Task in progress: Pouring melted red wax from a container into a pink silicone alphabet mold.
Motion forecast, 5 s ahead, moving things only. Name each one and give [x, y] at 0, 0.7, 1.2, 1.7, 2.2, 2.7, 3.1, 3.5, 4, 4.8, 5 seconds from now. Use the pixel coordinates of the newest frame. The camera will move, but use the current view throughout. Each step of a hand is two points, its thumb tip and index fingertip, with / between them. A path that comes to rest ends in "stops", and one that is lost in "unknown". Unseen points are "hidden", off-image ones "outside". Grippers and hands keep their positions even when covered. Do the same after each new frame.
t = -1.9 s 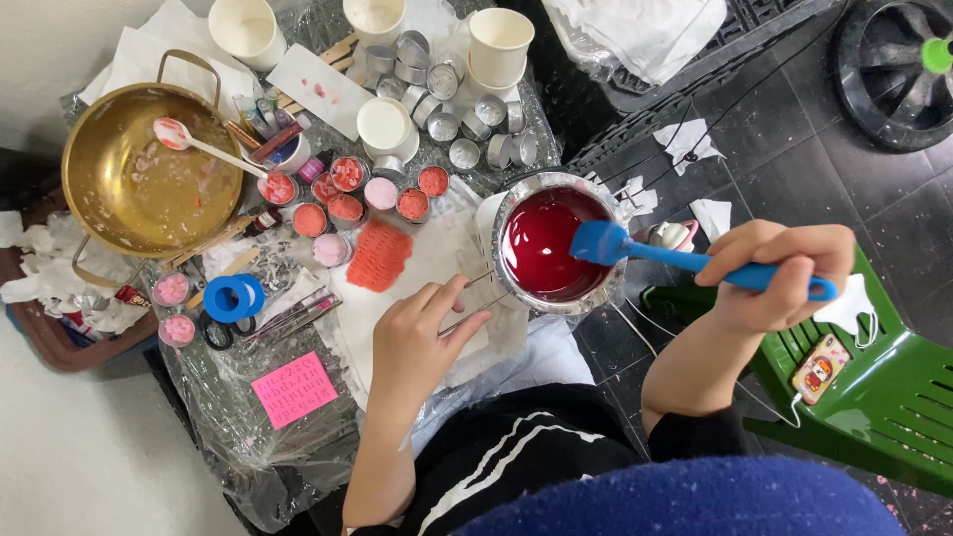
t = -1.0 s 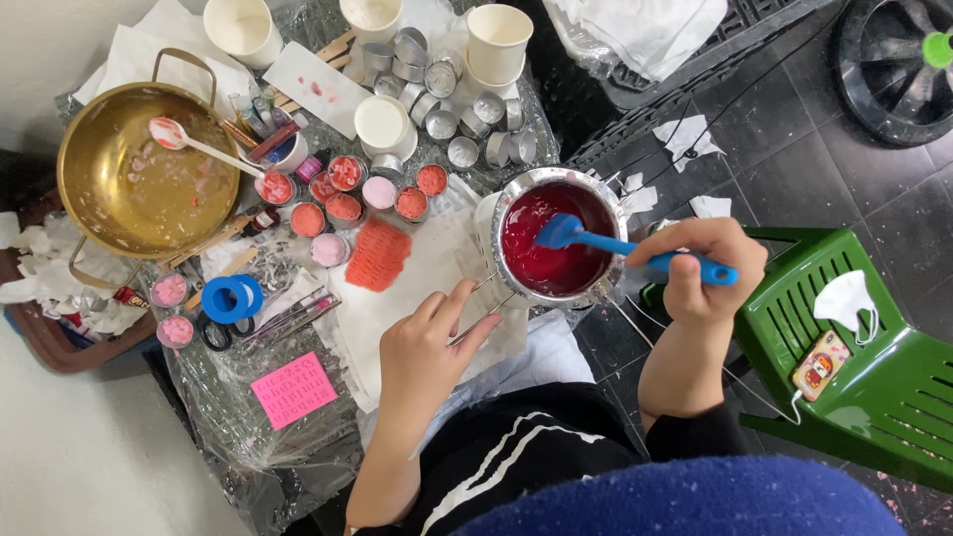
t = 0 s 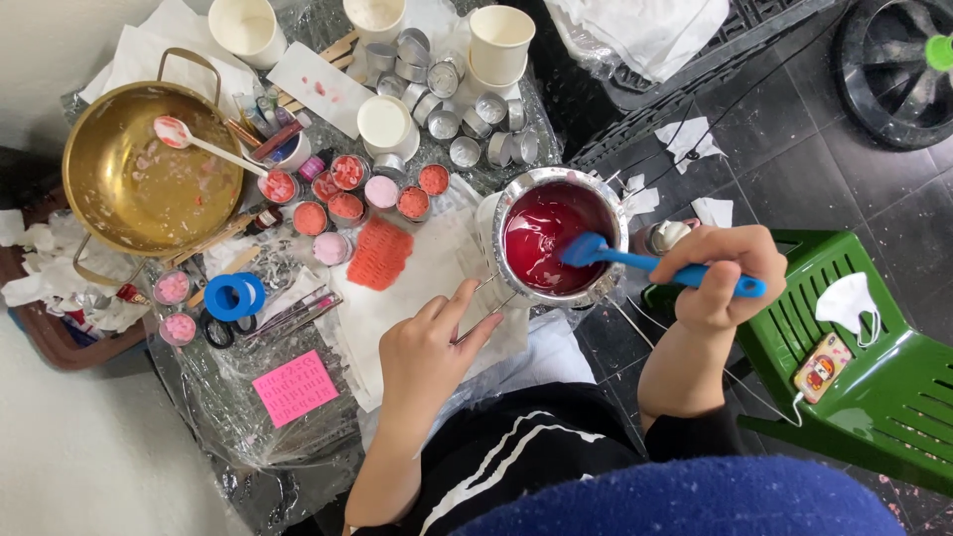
blue silicone spatula: [658, 265] [648, 259] [708, 269] [673, 239] [740, 249] [737, 244] [714, 239] [674, 246] [651, 234] [655, 243] [655, 245]
pink silicone alphabet mold: [295, 389] [295, 389] [295, 389] [295, 389] [295, 389] [350, 308] [362, 328] [470, 374] [510, 395] [547, 329] [543, 324]
left hand: [498, 318]/[475, 281] [494, 317]/[471, 280] [495, 303]/[471, 264] [483, 255]/[459, 204] [346, 274]/[305, 249] [359, 290]/[337, 281] [366, 286]/[360, 267] [421, 280]/[406, 248] [441, 291]/[421, 243] [471, 274]/[448, 232] [472, 273]/[451, 231]
right hand: [732, 271]/[705, 247] [730, 287]/[699, 239] [841, 350]/[831, 277] [773, 282]/[765, 225] [885, 303]/[838, 249] [880, 293]/[816, 256] [839, 275]/[782, 248] [757, 250]/[714, 239] [773, 234]/[730, 227] [799, 260]/[740, 247] [795, 267]/[741, 247]

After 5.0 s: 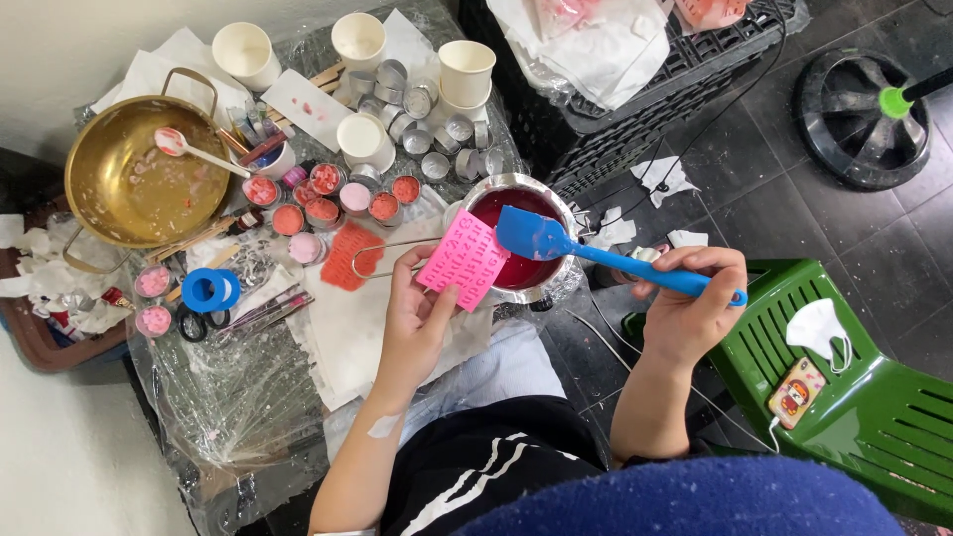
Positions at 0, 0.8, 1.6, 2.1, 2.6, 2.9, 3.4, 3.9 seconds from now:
blue silicone spatula: [618, 262] [623, 267] [639, 259] [631, 280] [637, 261] [631, 264] [624, 271] [637, 266]
pink silicone alphabet mold: [463, 259] [451, 262] [443, 276] [443, 276] [438, 284] stops
right hand: [739, 277]/[694, 263] [751, 298]/[709, 276] [776, 274]/[725, 273] [748, 323]/[709, 299] [777, 272]/[723, 271] [768, 270]/[719, 268] [767, 276]/[714, 279] [780, 286]/[728, 283]

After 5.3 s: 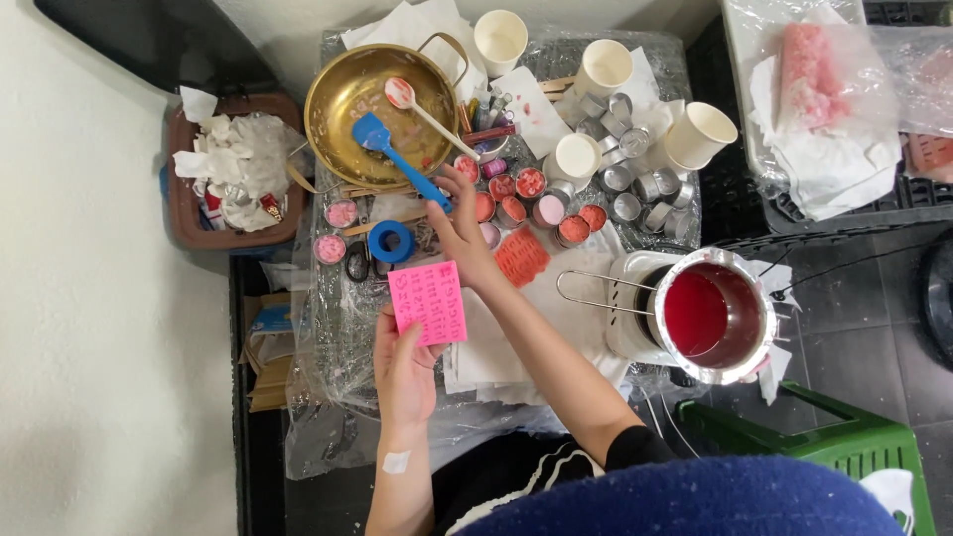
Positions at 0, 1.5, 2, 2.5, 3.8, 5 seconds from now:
blue silicone spatula: [402, 164] [382, 162] stops
pink silicone alphabet mold: [427, 304] [468, 325] [472, 327] [465, 327] [441, 330] [415, 337]
long white plastic spoon: [433, 122] [433, 122] [433, 122] [433, 122] [433, 122] [411, 120]
left hand: [413, 322]/[410, 306] [461, 310]/[464, 298] [459, 312]/[465, 297] [452, 319]/[460, 296] [430, 321]/[438, 299] [406, 324]/[411, 307]
right hand: [434, 206]/[448, 168] [492, 293]/[483, 294] [496, 292]/[483, 290] [485, 300]/[477, 308] [453, 301]/[469, 289] [441, 147]/[429, 131]

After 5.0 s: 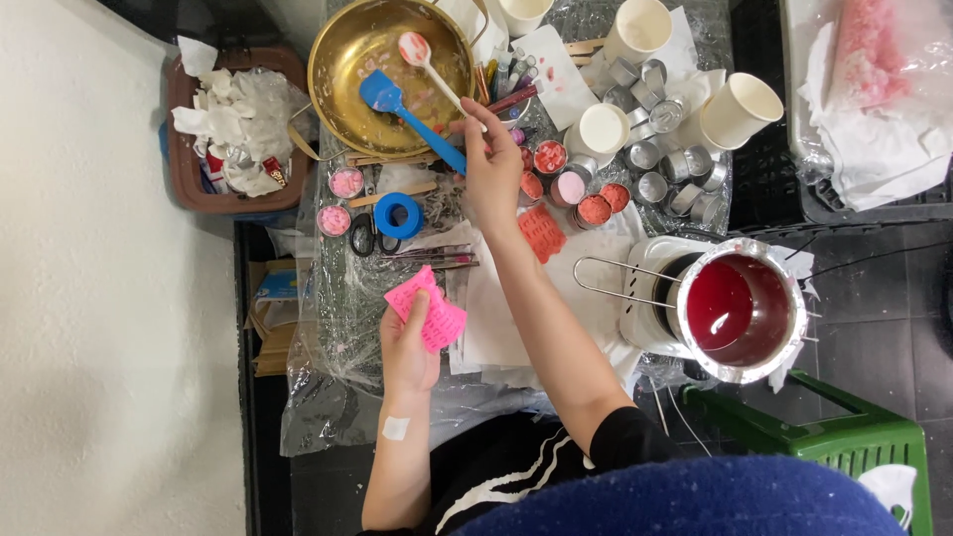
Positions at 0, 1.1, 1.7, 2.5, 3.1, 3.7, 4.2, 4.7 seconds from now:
pink silicone alphabet mold: [426, 310] [598, 319] [700, 277] [736, 280] [745, 294] [758, 301] stops
long white plastic spoon: [444, 86] [800, 301] [809, 340] [817, 362] [858, 373] [869, 377] [879, 385] [828, 368]
left hand: [419, 296]/[425, 280] [581, 292]/[603, 282] [721, 269]/[709, 257] [750, 262]/[744, 242] [764, 276]/[760, 245] [780, 285]/[779, 247] stops
right hand: [472, 117]/[461, 100] [899, 417]/[860, 389] [913, 416]/[874, 402] outside/[904, 430] outside/[943, 457] outside outside outside/[903, 429]

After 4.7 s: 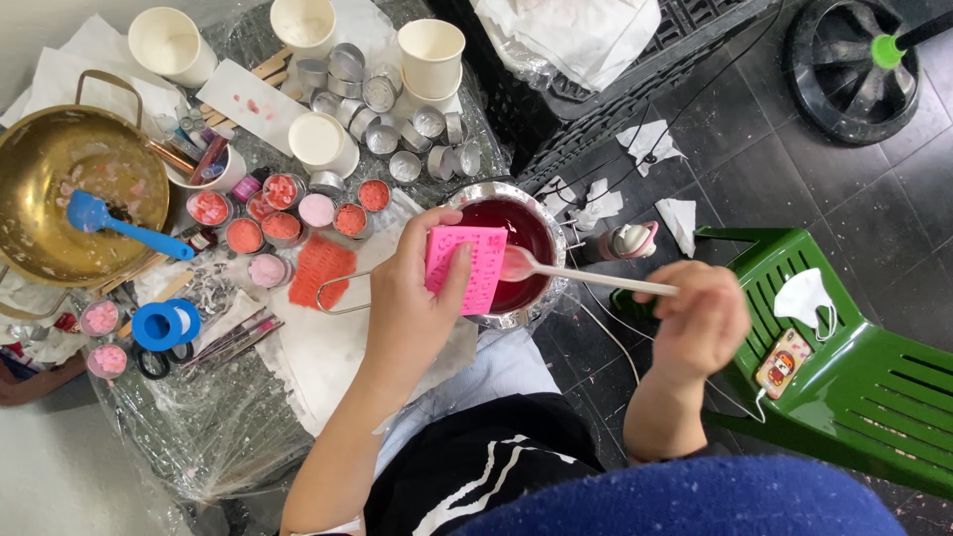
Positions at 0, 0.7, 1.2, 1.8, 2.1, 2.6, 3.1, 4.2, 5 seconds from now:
pink silicone alphabet mold: [465, 270] [485, 261] [537, 270] [531, 273] [531, 275] [534, 276] [543, 274] [509, 290] [512, 300]
long white plastic spoon: [591, 277] [567, 250] stops
left hand: [468, 245]/[453, 215] [470, 248]/[465, 224] [448, 249]/[447, 224] [469, 260]/[464, 234] [479, 257]/[474, 229] [497, 264]/[483, 220] [482, 255]/[473, 229] [500, 273]/[501, 250] [499, 282]/[505, 260]
right hand: [725, 288]/[678, 297] [524, 291]/[544, 244] [563, 282]/[560, 250] [561, 284]/[556, 251] [562, 286]/[554, 253] [563, 287]/[556, 254] [593, 274]/[575, 252] [545, 273]/[532, 267] [545, 275]/[531, 269]

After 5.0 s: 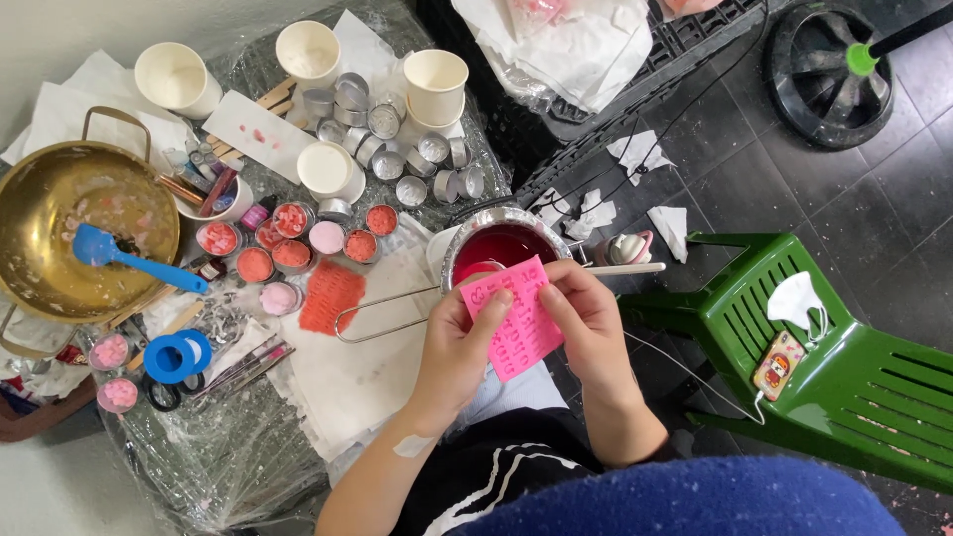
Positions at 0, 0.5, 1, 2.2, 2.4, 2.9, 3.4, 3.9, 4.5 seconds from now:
pink silicone alphabet mold: [514, 316] [512, 319] [515, 330] [500, 326] [488, 320] [469, 298] [455, 283] [456, 280] [467, 284]
long white plastic spoon: [569, 272] [569, 272] [569, 272] [569, 272] [569, 272] [569, 272] [589, 269] [641, 277] [641, 284]
left hand: [500, 299]/[505, 276] [514, 302]/[521, 289] [509, 308]/[525, 288] [502, 307]/[513, 287] [495, 293]/[510, 279] [487, 279]/[489, 264] [474, 265]/[474, 255] [478, 266]/[466, 260] [489, 267]/[478, 264]
right hand: [545, 290]/[532, 285] [544, 294]/[537, 294] [543, 296]/[543, 303] [532, 306]/[553, 310] [539, 320]/[558, 325] [620, 284]/[614, 256] [657, 272]/[630, 275] [740, 292]/[704, 295] [740, 313]/[701, 307]

